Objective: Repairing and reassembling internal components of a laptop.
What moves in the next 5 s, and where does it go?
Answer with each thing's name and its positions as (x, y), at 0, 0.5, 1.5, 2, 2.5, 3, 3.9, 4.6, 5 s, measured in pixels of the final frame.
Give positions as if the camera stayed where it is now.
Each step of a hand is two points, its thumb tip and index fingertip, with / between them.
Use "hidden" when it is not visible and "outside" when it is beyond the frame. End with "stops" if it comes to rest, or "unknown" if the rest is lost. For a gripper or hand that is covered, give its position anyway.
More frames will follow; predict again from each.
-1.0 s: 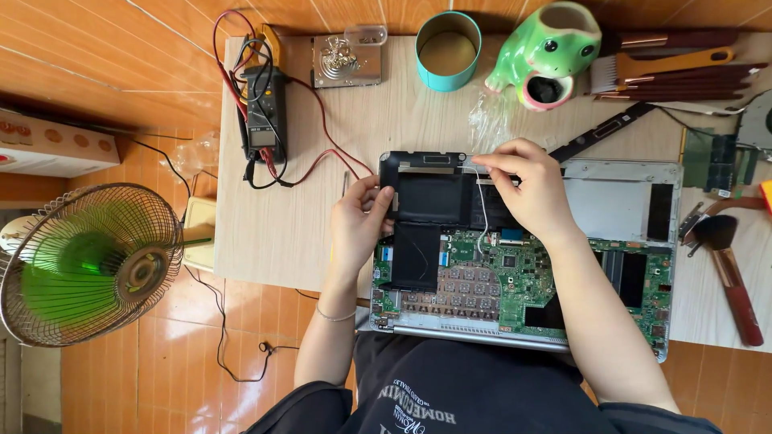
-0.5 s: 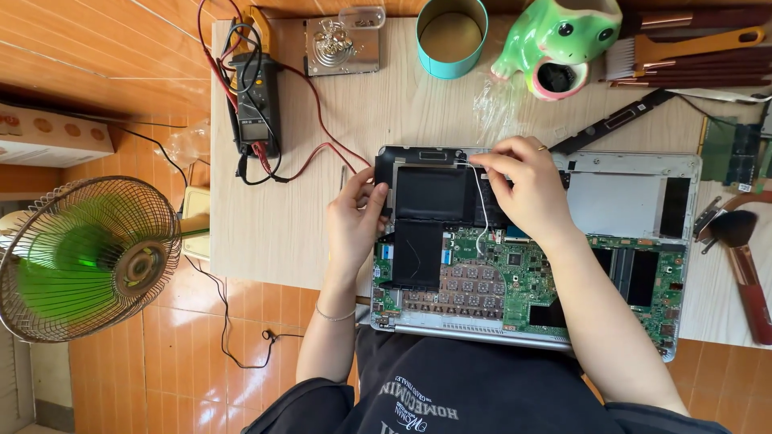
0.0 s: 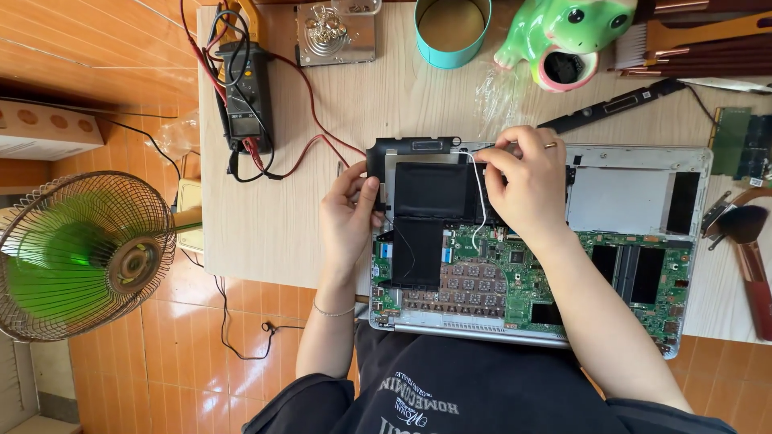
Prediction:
right hand: (490, 163)/(482, 166) (476, 165)/(467, 152) (484, 165)/(469, 150) (480, 166)/(470, 151) (477, 150)/(472, 139) (476, 146)/(477, 140) (479, 159)/(476, 155) (476, 177)/(473, 154) (484, 182)/(473, 155)

